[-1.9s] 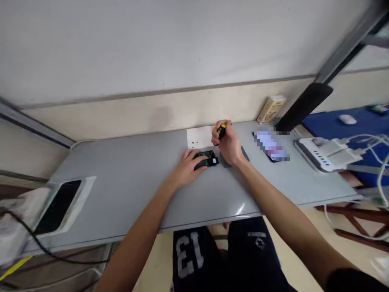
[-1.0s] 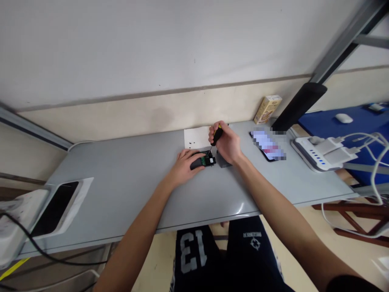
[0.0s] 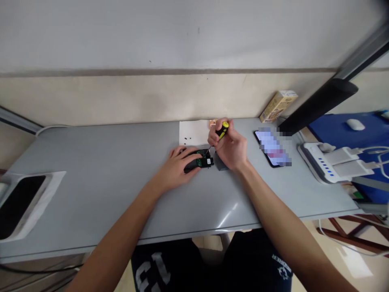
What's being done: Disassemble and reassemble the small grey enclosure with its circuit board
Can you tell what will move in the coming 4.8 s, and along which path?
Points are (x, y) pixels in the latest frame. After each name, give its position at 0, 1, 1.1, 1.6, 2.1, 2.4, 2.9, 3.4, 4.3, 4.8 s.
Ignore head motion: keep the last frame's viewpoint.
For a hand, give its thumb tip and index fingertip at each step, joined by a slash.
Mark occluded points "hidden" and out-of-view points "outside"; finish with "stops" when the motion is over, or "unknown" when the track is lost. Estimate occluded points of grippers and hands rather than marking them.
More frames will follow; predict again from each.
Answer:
black and yellow screwdriver: (222, 132) (220, 135) (220, 136) (222, 134) (224, 133) (223, 133) (224, 133) (226, 133) (224, 134) (230, 134)
left hand: (198, 167)/(203, 159) (198, 168)/(203, 160) (198, 168)/(203, 160) (198, 169)/(201, 160) (197, 168)/(202, 160) (197, 168)/(202, 160) (198, 153)/(201, 148) (202, 160)/(206, 149) (198, 157)/(202, 158) (197, 159)/(199, 158)
right hand: (234, 115)/(221, 130) (227, 119)/(217, 137) (227, 119)/(217, 137) (231, 118)/(222, 135) (230, 119)/(222, 135) (229, 120)/(222, 135) (234, 116)/(224, 135) (235, 117)/(222, 135) (235, 119)/(226, 135) (238, 118)/(232, 135)

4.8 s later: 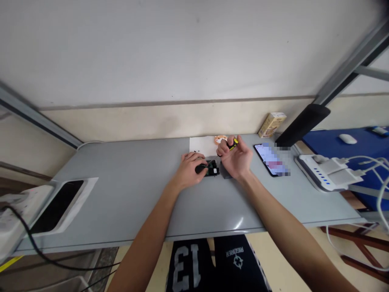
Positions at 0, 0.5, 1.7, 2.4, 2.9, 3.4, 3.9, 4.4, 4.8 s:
black and yellow screwdriver: (232, 145) (223, 151) (258, 138) (244, 149) (235, 156) (234, 153) (229, 154) (229, 157) (228, 159)
green circuit board: (211, 168) (208, 167) (208, 167) (210, 168) (212, 167) (218, 188) (216, 186) stops
grey enclosure lid with red lettering: (227, 172) (227, 172) (227, 172) (227, 172) (233, 166) (231, 164) (226, 165) (223, 165) (222, 166)
left hand: (206, 167)/(207, 166) (192, 159)/(196, 162) (207, 148)/(206, 149) (212, 178)/(215, 161) (212, 174)/(213, 155) (220, 197)/(223, 180) (196, 164)/(198, 158) (192, 165)/(195, 165) (190, 163)/(194, 163)
right hand: (237, 133)/(233, 146) (224, 141)/(225, 152) (266, 131)/(264, 136) (248, 131)/(243, 141) (229, 162)/(228, 158) (226, 157)/(228, 156) (224, 155)/(225, 155) stops

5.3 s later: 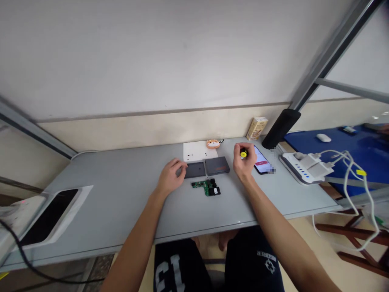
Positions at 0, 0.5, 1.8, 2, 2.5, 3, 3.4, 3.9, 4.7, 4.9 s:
black and yellow screwdriver: (243, 153) (248, 152) (222, 159) (222, 159) (222, 160) (222, 160) (223, 160) (227, 159) (224, 160) (223, 161)
left hand: (183, 168)/(187, 169) (213, 191)/(214, 185) (184, 168)/(185, 164) (184, 169)/(186, 164) (183, 169)/(185, 164) (183, 168)/(185, 164) (181, 168)/(185, 164) (182, 167)/(185, 163) (184, 169)/(183, 161) (184, 168)/(183, 160)
right hand: (238, 147)/(237, 149) (243, 145)/(242, 148) (221, 160)/(216, 157) (222, 161)/(217, 158) (221, 161)/(217, 159) (221, 160)/(217, 159) (223, 160)/(217, 158) (225, 159)/(219, 157) (223, 160)/(218, 159) (221, 160)/(217, 159)

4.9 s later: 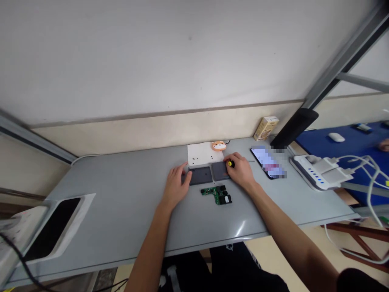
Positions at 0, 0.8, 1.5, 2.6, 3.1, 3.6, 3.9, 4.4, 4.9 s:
black and yellow screwdriver: (231, 164) (230, 163) (230, 162) (230, 163) (242, 158) (256, 155) (254, 151) (258, 146) (226, 163)
left hand: (189, 173)/(188, 163) (186, 170)/(189, 165) (186, 170)/(189, 165) (182, 168)/(184, 163) (174, 164)/(179, 162) (179, 174)/(178, 181) (183, 176)/(180, 182) (176, 175)/(178, 181) (182, 171)/(189, 169)
right hand: (229, 163)/(224, 162) (229, 163)/(223, 161) (230, 163)/(224, 161) (230, 163)/(224, 161) (237, 154)/(231, 154) (267, 147)/(260, 144) (268, 143)/(252, 147) (269, 137)/(256, 143) (218, 171)/(218, 163)

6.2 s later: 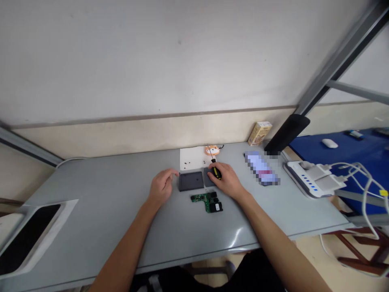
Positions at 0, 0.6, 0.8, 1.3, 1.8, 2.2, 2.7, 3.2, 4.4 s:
black and yellow screwdriver: (216, 170) (226, 163) (232, 174) (218, 195) (218, 183) (206, 160) (201, 168) (201, 169) (223, 165)
green circuit board: (210, 201) (210, 201) (210, 201) (210, 203) (210, 191) (200, 172) (197, 179) stops
left hand: (169, 179)/(178, 178) (178, 175)/(180, 170) (176, 174)/(178, 173) (171, 174)/(172, 175) (176, 181)/(179, 179) (177, 182)/(180, 179) (179, 182)/(183, 177) (179, 181)/(183, 178) (201, 190)/(202, 172)
right hand: (210, 174)/(209, 169) (223, 165)/(217, 160) (224, 182)/(221, 173) (213, 218)/(215, 207) (211, 205)/(217, 196) (201, 180)/(206, 172) (199, 188)/(203, 178) (199, 189)/(202, 181) (215, 167)/(217, 159)

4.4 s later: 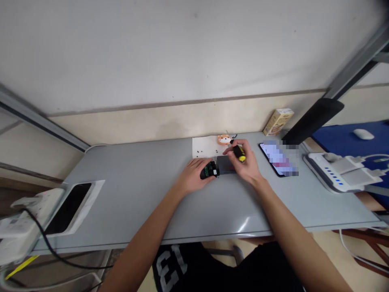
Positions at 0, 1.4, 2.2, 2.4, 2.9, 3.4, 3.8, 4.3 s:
black and yellow screwdriver: (238, 152) (239, 149) (243, 149) (243, 151) (240, 155) (240, 155) (236, 156) (224, 144)
left hand: (213, 176)/(214, 160) (194, 165)/(196, 165) (212, 177)/(213, 164) (212, 178)/(213, 165) (213, 177)/(212, 165) (209, 167)/(210, 167) stops
right hand: (229, 154)/(231, 146) (239, 140)/(231, 149) (244, 139)/(238, 148) (245, 139)/(240, 151) (240, 142)/(236, 155) (240, 143)/(236, 156) (235, 145)/(233, 157) (215, 136)/(222, 149)

